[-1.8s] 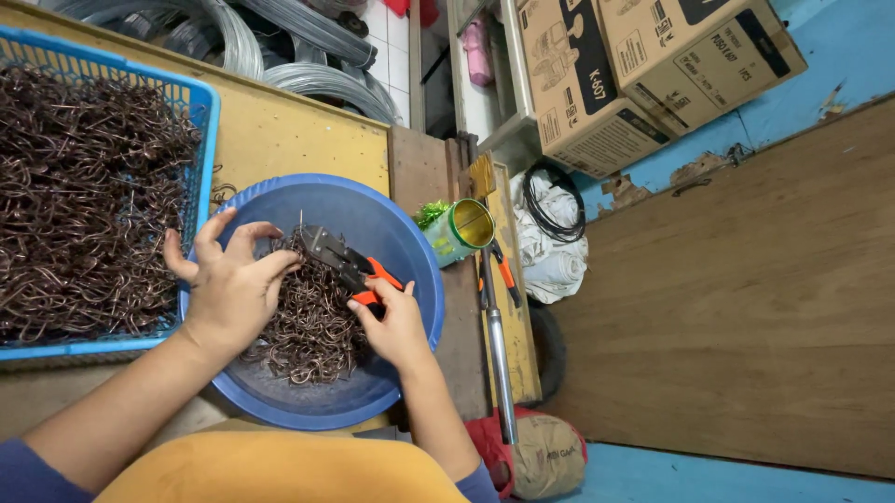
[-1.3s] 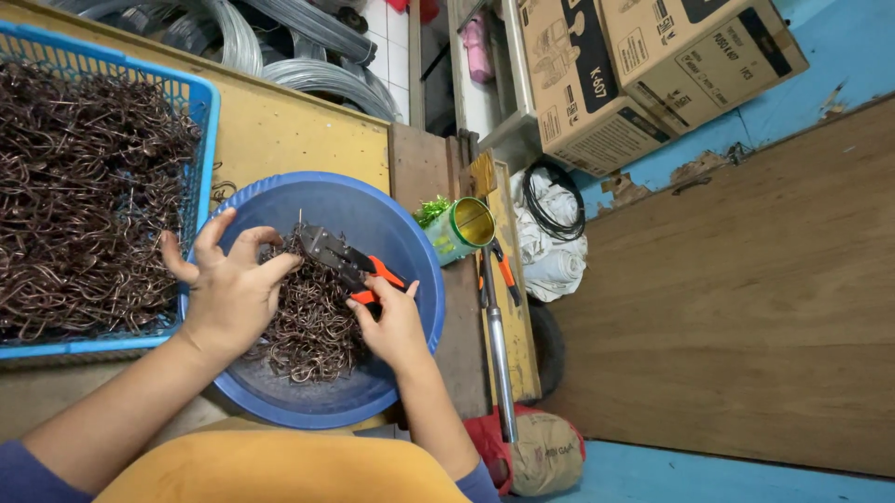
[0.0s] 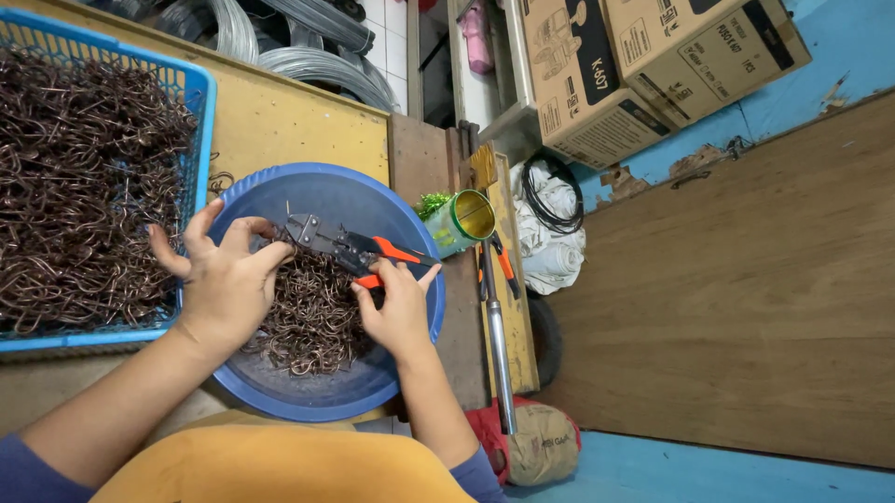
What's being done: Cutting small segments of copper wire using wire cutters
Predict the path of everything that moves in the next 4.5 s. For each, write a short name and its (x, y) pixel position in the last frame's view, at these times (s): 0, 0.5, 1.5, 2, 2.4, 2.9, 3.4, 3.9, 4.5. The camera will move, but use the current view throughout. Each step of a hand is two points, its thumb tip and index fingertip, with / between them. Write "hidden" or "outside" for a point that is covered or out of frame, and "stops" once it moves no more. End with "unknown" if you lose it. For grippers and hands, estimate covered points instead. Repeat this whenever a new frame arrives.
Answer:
bent copper wire piece: (287, 229) (283, 227) (290, 233) (307, 219) stops
left hand: (265, 261)/(286, 260) (267, 258)/(285, 261) (281, 256)/(285, 264) (311, 234)/(308, 230) (312, 242)/(312, 241) (318, 244)/(316, 245) (310, 237)/(305, 232) stops
right hand: (357, 286)/(366, 280) (351, 288)/(359, 272) (338, 308)/(361, 293) (336, 298)/(355, 292) (332, 304)/(356, 300) (344, 298)/(361, 296) (356, 313)/(351, 285) (363, 308)/(363, 283) (365, 302)/(362, 270)

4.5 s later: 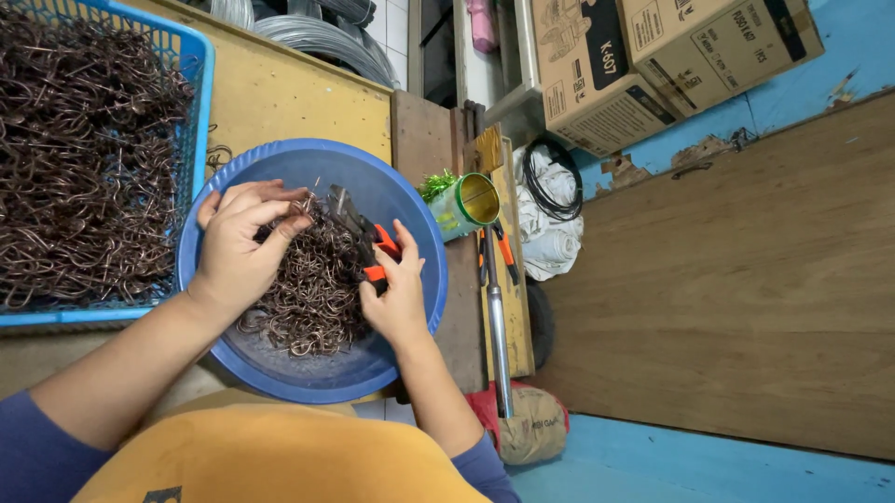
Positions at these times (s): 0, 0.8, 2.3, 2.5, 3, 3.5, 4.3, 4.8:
orange and black wire cutters: (365, 239) (357, 238) (354, 248) (355, 248) (350, 247) stops
bent copper wire piece: (306, 203) (309, 208) (313, 222) (313, 220) (310, 218) stops
left hand: (310, 217)/(309, 212) (313, 221)/(310, 220) (320, 233)/(315, 232) (321, 232)/(315, 234) (317, 232)/(310, 228) (313, 230)/(307, 227) (312, 225)/(310, 225) (309, 226)/(297, 225)
right hand: (367, 284)/(363, 251) (362, 287)/(354, 254) (362, 289)/(363, 255) (359, 292)/(362, 260) (338, 281)/(362, 252) (347, 288)/(359, 272) (346, 285)/(360, 277) (338, 289)/(362, 245)

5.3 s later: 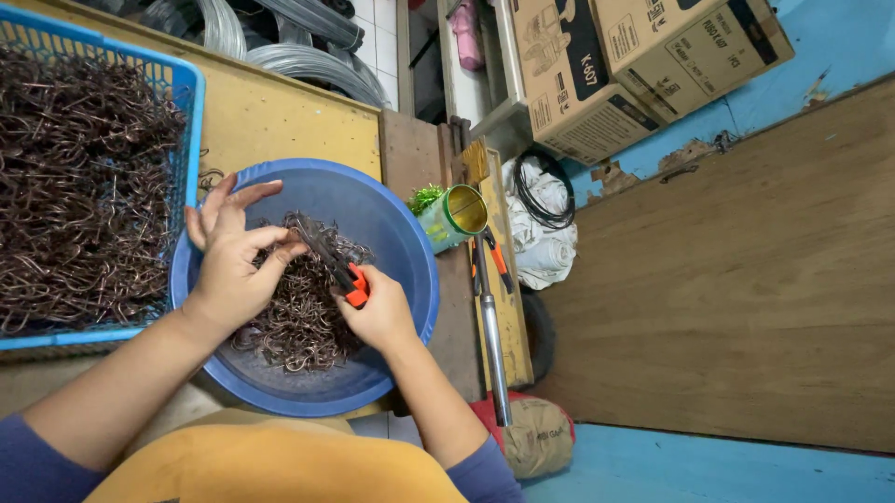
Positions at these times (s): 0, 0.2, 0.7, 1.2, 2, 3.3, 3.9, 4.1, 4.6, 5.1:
orange and black wire cutters: (337, 267) (341, 267) (340, 273) (392, 274) (357, 272) (347, 272) (368, 256) (380, 249) (356, 254) (386, 258)
bent copper wire piece: hidden hidden hidden hidden hidden (96, 190) (259, 237) (289, 268) (280, 252) (273, 244)
left hand: (306, 246)/(299, 250) (307, 247)/(299, 250) (304, 247)/(296, 246) (327, 275)/(331, 269) (160, 218)/(126, 181) (102, 189)/(97, 181) (253, 263)/(284, 234) (296, 277)/(306, 266) (288, 260)/(283, 248) (271, 246)/(269, 252)
right hand: (337, 301)/(347, 277) (342, 301)/(349, 282) (345, 304)/(349, 289) (375, 281)/(384, 261) (368, 287)/(371, 250) (359, 292)/(363, 255) (376, 277)/(381, 259) (378, 274)/(383, 278) (355, 280)/(362, 283) (372, 285)/(380, 272)

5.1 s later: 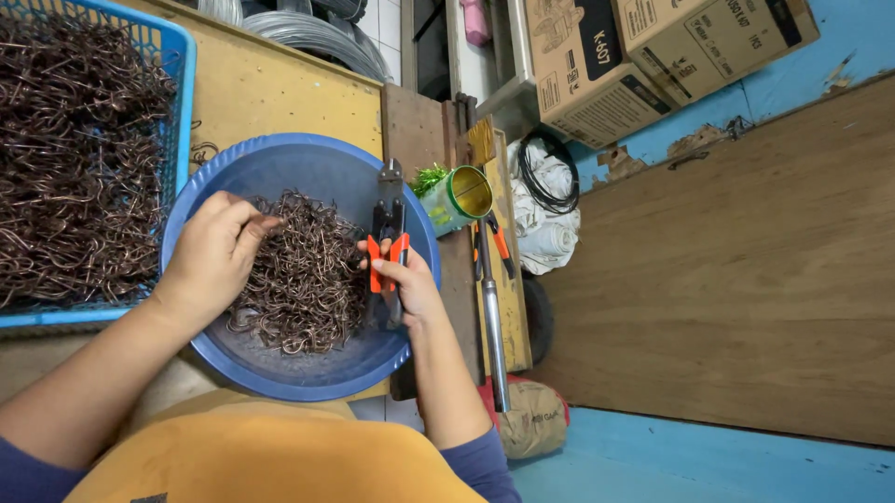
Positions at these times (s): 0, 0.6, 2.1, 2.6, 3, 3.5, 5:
orange and black wire cutters: (387, 238) (350, 231) (349, 241) (349, 237) (347, 236) (347, 237) (351, 246)
bent copper wire piece: (271, 219) (280, 207) (273, 207) (280, 213) (281, 213) (283, 214) (291, 223)
left hand: (269, 221)/(267, 228) (272, 234)/(276, 234) (255, 231)/(266, 235) (258, 235)/(276, 240) (257, 238)/(273, 240) (252, 245)/(275, 244) (278, 241)/(282, 247)
right hand: (373, 264)/(381, 252) (366, 288)/(356, 258) (374, 291)/(354, 255) (375, 288)/(358, 256) (374, 287)/(359, 255) (374, 290)/(356, 258) (363, 292)/(371, 239)

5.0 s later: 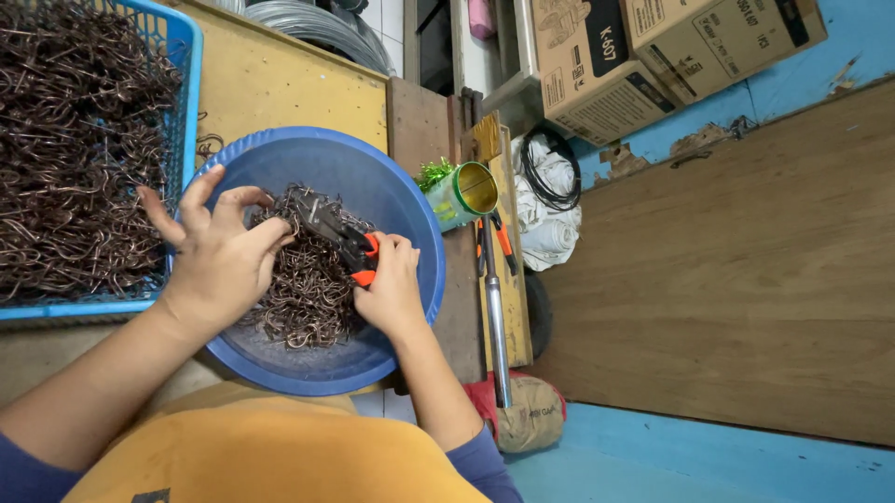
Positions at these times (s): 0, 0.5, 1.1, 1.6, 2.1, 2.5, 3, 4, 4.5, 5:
orange and black wire cutters: (351, 242) (340, 245) (339, 242) (333, 246) (398, 261) (391, 264) (360, 262) (331, 274) (353, 262) (371, 245)
bent copper wire piece: hidden hidden hidden hidden hidden hidden hidden (108, 178) (290, 229) (272, 208)
left hand: (277, 235)/(281, 242) (262, 242)/(274, 243) (270, 236)/(274, 243) (261, 236)/(272, 239) (269, 234)/(273, 231) (318, 277)/(323, 262) (104, 197)/(33, 137) (101, 182)/(96, 168) (289, 237)/(296, 226) (274, 216)/(279, 207)
right hand: (363, 288)/(371, 235) (356, 284)/(358, 265) (339, 271)/(356, 252) (341, 278)/(358, 275) (383, 255)/(392, 254) (373, 267)/(378, 250) (354, 284)/(362, 273) (345, 294)/(344, 278) (359, 284)/(360, 262) (368, 270)/(372, 249)

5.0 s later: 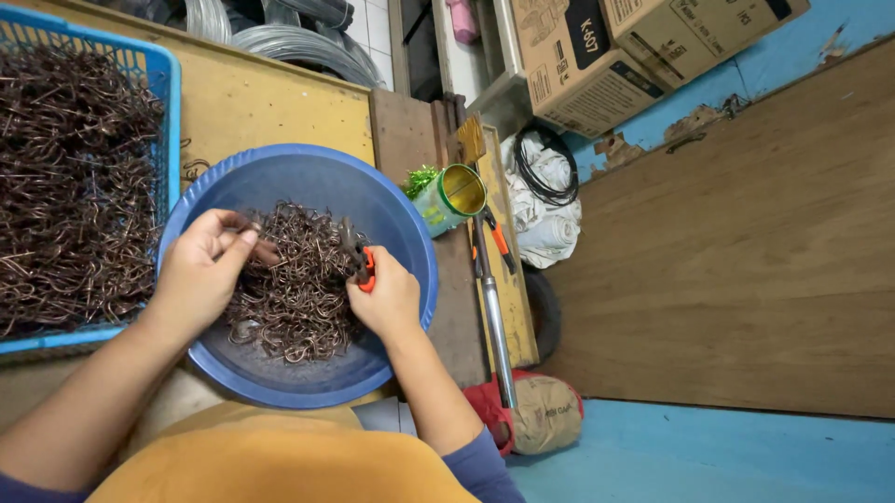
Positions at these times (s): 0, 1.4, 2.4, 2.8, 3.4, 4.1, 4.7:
orange and black wire cutters: (359, 257) (359, 242) (344, 253) (345, 256) (345, 259) (345, 263) (342, 272)
bent copper wire piece: (255, 228) (280, 239) (279, 243) (284, 248) (282, 253) stops
left hand: (257, 235)/(262, 227) (276, 269)/(289, 267) (262, 275)/(289, 268) (257, 278)/(287, 277) (259, 275)/(286, 281) (264, 277)/(289, 283) (265, 285)/(288, 280)
right hand: (358, 281)/(361, 261) (363, 274)/(375, 279) (363, 298)/(367, 289) (367, 298)/(368, 284) (376, 292)/(365, 274) (363, 295)/(356, 251) (356, 296)/(362, 276)

